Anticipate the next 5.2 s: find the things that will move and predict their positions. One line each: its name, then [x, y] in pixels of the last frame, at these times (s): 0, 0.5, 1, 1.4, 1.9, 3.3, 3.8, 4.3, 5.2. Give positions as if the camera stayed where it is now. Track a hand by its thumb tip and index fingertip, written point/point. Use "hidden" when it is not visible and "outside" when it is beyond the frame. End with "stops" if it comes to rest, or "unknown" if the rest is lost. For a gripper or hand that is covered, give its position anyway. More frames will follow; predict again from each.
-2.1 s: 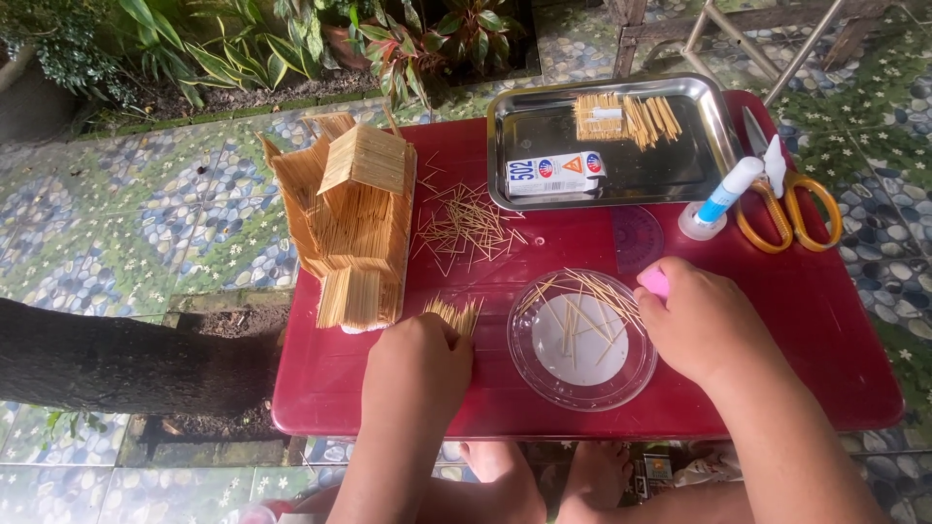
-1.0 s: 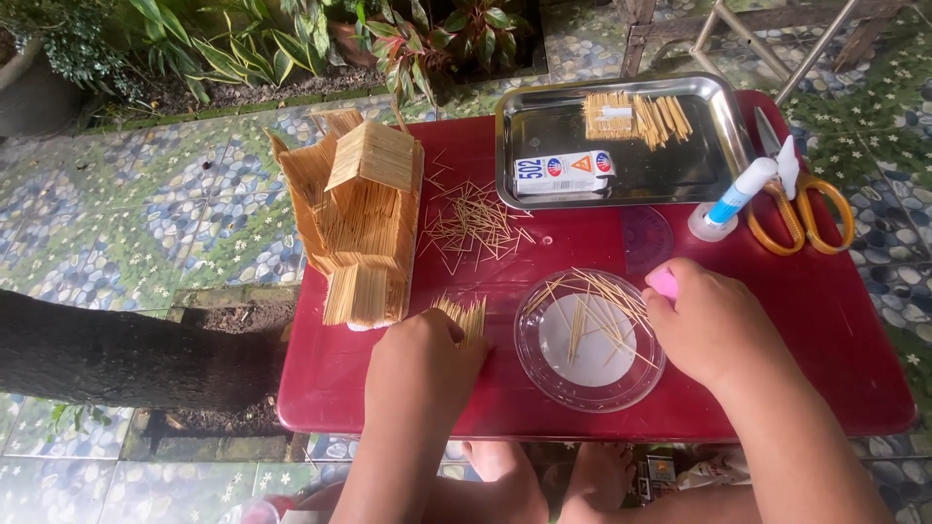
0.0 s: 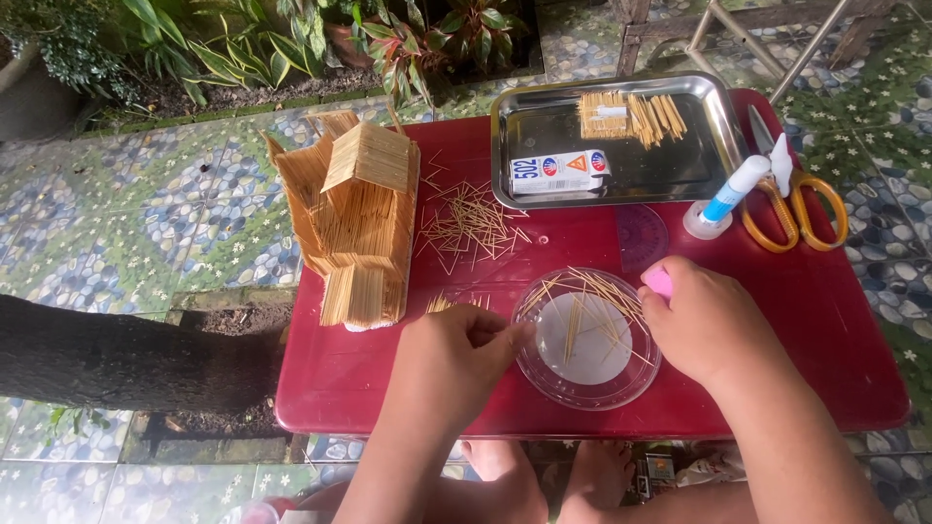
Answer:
bunch of toothpicks: [454, 304] [460, 318] [458, 318] [455, 304] [463, 317] [456, 316] [454, 306] [454, 306] [461, 323]
left hand: [528, 330]/[511, 347] [459, 354]/[439, 378] [453, 352]/[440, 374] [506, 331]/[491, 341] [475, 344]/[456, 358] [457, 348]/[446, 369] [514, 328]/[513, 330] [475, 353]/[491, 356] [486, 339]/[435, 323]

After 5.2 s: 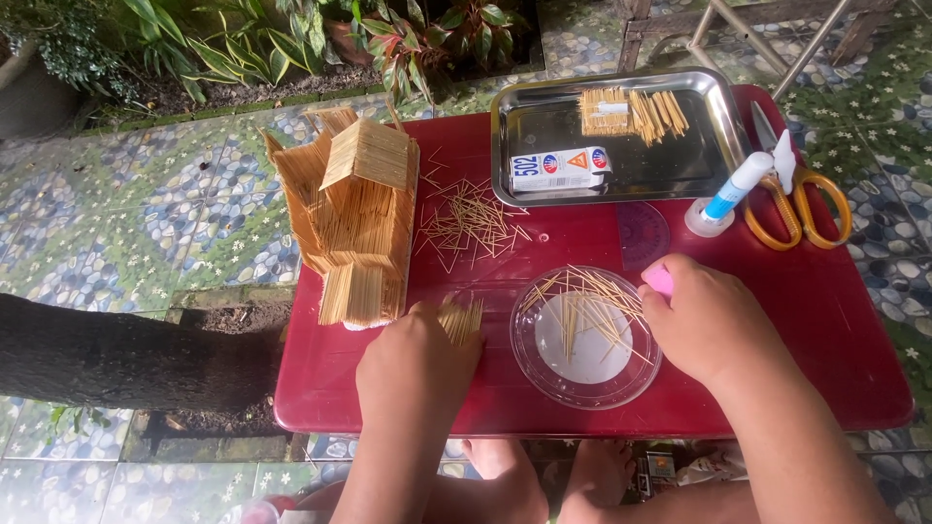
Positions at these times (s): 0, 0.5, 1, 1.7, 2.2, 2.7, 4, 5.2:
left hand: [486, 336]/[435, 321] [466, 341]/[431, 346] [451, 331]/[445, 343] [439, 329]/[443, 341] [473, 322]/[450, 315] [442, 335]/[439, 355] [441, 334]/[427, 356] [469, 321]/[462, 328]

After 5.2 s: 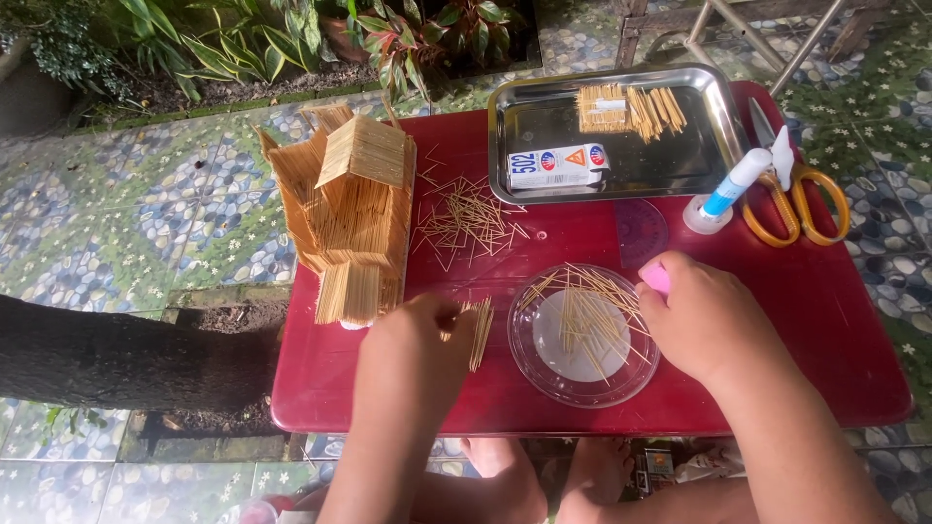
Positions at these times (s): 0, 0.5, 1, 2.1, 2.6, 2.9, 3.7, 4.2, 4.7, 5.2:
left hand: [466, 319]/[460, 326] [442, 340]/[433, 370] [471, 345]/[473, 365] [454, 331]/[450, 339] [503, 343]/[488, 318] [476, 322]/[435, 322] [453, 342]/[444, 366] [522, 326]/[504, 326] [456, 339]/[441, 371] [445, 346]/[435, 369]

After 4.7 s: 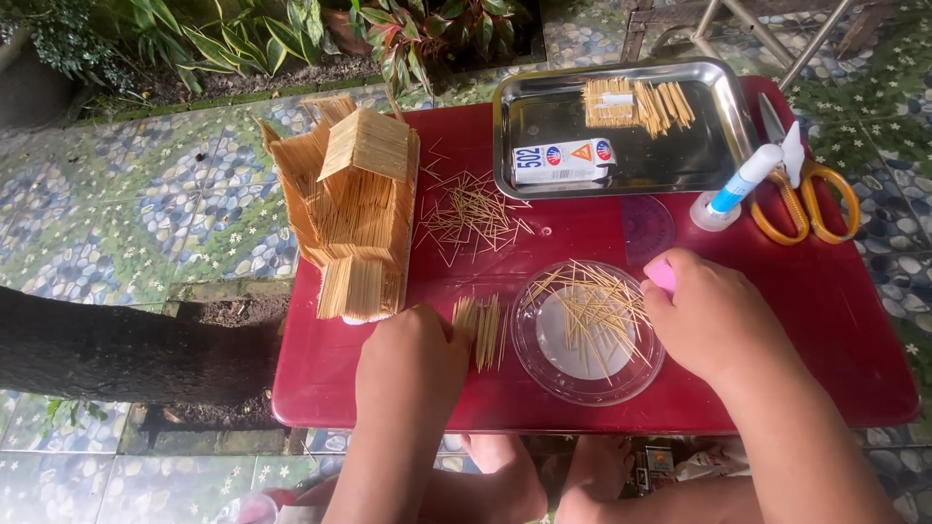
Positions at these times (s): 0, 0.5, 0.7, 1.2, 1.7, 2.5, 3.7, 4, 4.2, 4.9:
left hand: [459, 335]/[443, 366] [447, 342]/[438, 364] [530, 327]/[506, 360] [486, 340]/[427, 374] [438, 344]/[429, 369] [482, 336]/[423, 359] [528, 326]/[520, 341] [482, 318]/[423, 351] [497, 344]/[436, 358] [463, 336]/[456, 357]

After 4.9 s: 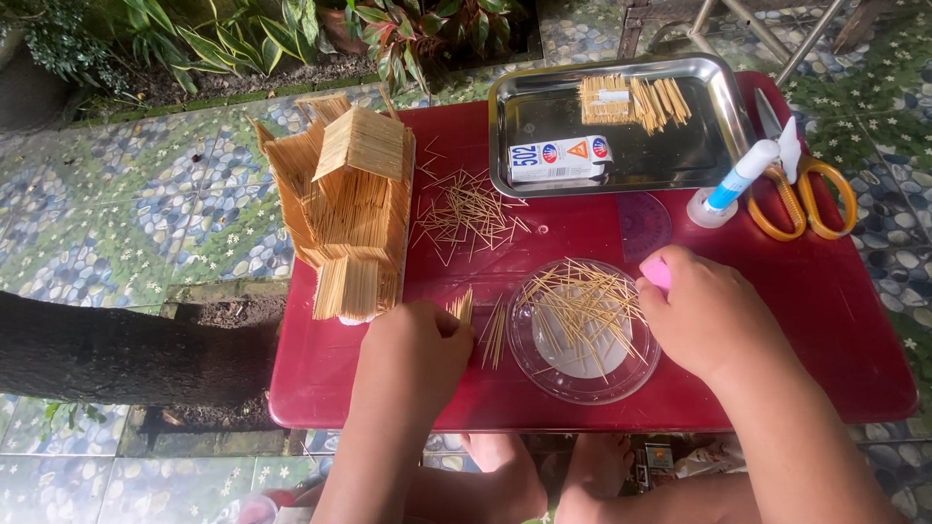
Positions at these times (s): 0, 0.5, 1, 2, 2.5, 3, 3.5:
left hand: [461, 334]/[454, 356] [514, 318]/[493, 325] [485, 343]/[433, 356] [522, 321]/[495, 330] [492, 334]/[451, 350] [457, 335]/[449, 352] [522, 315]/[518, 323]

